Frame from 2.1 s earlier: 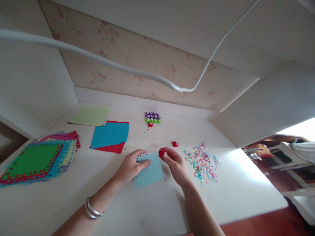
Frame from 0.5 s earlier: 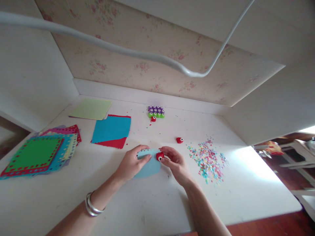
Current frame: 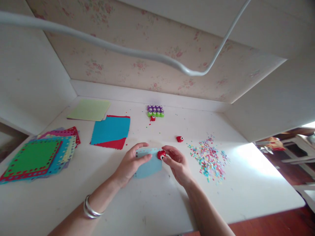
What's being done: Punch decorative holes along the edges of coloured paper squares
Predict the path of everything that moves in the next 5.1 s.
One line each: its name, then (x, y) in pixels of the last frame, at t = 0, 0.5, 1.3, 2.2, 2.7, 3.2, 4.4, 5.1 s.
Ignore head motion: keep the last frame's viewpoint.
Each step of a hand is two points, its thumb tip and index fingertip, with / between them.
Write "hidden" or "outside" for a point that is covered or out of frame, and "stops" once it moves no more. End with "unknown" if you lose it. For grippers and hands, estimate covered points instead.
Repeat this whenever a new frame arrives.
red craft punch: (161, 155) (162, 155) (162, 158) (162, 159) (163, 160) (163, 160) (163, 159) (170, 154)
left hand: (152, 154)/(148, 146) (153, 157)/(157, 153) (153, 157)/(157, 156) (154, 156)/(156, 153) (155, 157)/(158, 153) (154, 155)/(156, 153) (153, 155)/(155, 155) (150, 153)/(150, 152)
right hand: (163, 157)/(164, 149) (164, 157)/(165, 149) (162, 161)/(158, 155) (160, 162)/(159, 159) (160, 163)/(160, 163) (161, 163)/(159, 161) (162, 164)/(160, 159) (171, 154)/(166, 151)

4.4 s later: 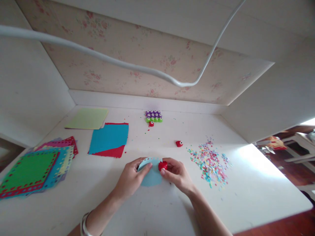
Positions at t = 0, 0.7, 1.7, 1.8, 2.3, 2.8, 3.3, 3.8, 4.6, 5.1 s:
light blue paper square: (151, 172) (148, 170) (147, 168) (146, 168) (145, 167) (146, 167) (144, 170) stops
red craft punch: (163, 167) (169, 160) (188, 142) (187, 142) (185, 142) (191, 140) (182, 146) (151, 158) (150, 159) (176, 146)
left hand: (152, 163)/(154, 162) (149, 160)/(149, 159) (145, 164)/(148, 156) (145, 163)/(148, 154) (146, 162)/(147, 156) (146, 161)/(148, 154) (141, 160)/(142, 147) (145, 163)/(148, 160) (145, 164)/(148, 164) (142, 162)/(145, 161)
right hand: (161, 171)/(159, 166) (170, 161)/(165, 157) (190, 144)/(185, 142) (189, 143)/(184, 142) (186, 143)/(182, 142) (194, 139)/(189, 140) (187, 141)/(181, 143) (157, 157)/(153, 155) (155, 160)/(152, 157) (180, 149)/(178, 144)

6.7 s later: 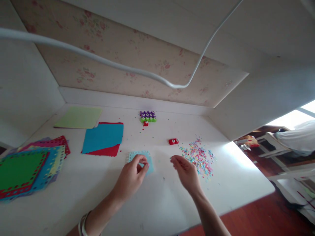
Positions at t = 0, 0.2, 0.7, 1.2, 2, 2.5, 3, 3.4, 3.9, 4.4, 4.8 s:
light blue paper square: (141, 163) (141, 163) (141, 163) (133, 166) (141, 158) (143, 154) (142, 155) (142, 155) (145, 156) (148, 156) (148, 156)
red craft punch: (146, 123) (146, 123) (146, 123) (145, 124) (157, 153) (157, 153) (156, 154) stops
left hand: (148, 164)/(147, 163) (141, 160)/(141, 158) (137, 162)/(134, 150) (132, 163)/(131, 147) (140, 153)/(139, 150) (140, 153)/(139, 151) (140, 154)/(139, 151) (140, 154)/(139, 150) (143, 156)/(142, 153) stops
right hand: (173, 160)/(171, 159) (192, 150)/(191, 151) (191, 143)/(190, 141) (146, 124)/(144, 122) (159, 153)/(156, 148) (159, 154)/(156, 149) (158, 156)/(155, 149) (157, 156)/(154, 150) (156, 159)/(154, 151) (156, 160)/(154, 156) (156, 160)/(153, 157)

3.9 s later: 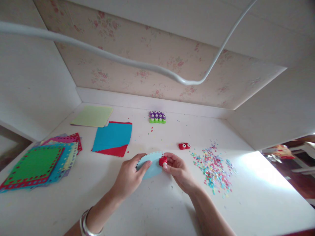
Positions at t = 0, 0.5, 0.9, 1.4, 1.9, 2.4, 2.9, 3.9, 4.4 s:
light blue paper square: (151, 165) (154, 166) (155, 166) (156, 165) (157, 166) (151, 160) (149, 161) (143, 169) (140, 171)
red craft punch: (163, 161) (165, 162) (165, 163) (166, 163) (166, 163) (168, 161) (163, 159) (163, 160) (199, 147)
left hand: (150, 161)/(149, 157) (151, 161)/(150, 158) (150, 161)/(151, 158) (151, 162)/(151, 158) (151, 161)/(151, 159) (145, 155)/(144, 154) (145, 154)/(144, 154) (137, 159)/(139, 145) (136, 159)/(139, 147)
right hand: (164, 166)/(162, 156) (164, 167)/(161, 162) (163, 167)/(161, 163) (162, 167)/(161, 165) (163, 167)/(163, 169) (166, 166)/(163, 162) (163, 163)/(163, 154) (164, 163)/(161, 156) (200, 149)/(198, 148)

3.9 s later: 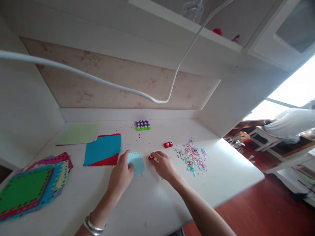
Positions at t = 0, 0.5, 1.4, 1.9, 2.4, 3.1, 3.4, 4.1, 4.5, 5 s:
light blue paper square: (135, 163) (135, 164) (137, 163) (138, 158) (136, 154) (140, 156) stops
red craft punch: (151, 157) (177, 142) (173, 142) stops
green craft punch: (149, 127) (149, 127) (149, 127) (148, 128) (149, 142) (155, 149) stops
left hand: (129, 162)/(130, 150) (129, 163)/(130, 152) (132, 162)/(130, 151) (135, 155)/(136, 154) (136, 155)/(135, 154) (139, 156)/(137, 153) (139, 157)/(137, 156) (139, 157)/(137, 157) stops
right hand: (153, 160)/(150, 155) (179, 143)/(178, 143) (176, 137)/(168, 133) (150, 129)/(148, 128) (153, 143)/(151, 138) (158, 151)/(157, 146) (157, 153)/(155, 149) stops

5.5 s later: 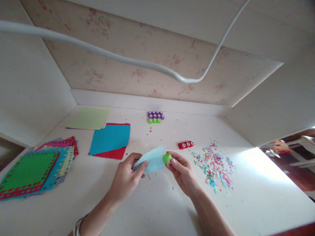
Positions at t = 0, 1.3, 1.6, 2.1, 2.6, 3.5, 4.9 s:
green craft punch: (167, 159) (167, 162) (168, 162) (167, 163) (167, 163) (168, 163) (206, 157)
left hand: (148, 162)/(145, 162) (151, 163)/(150, 160) (152, 165)/(151, 161) (152, 165)/(151, 159) (153, 166)/(151, 161) (151, 163)/(149, 159) (148, 161)/(146, 157)
right hand: (171, 159)/(169, 153) (164, 169)/(161, 160) (165, 168)/(163, 160) (166, 168)/(163, 161) (164, 167)/(163, 160) (166, 169)/(164, 162) (211, 157)/(206, 153)

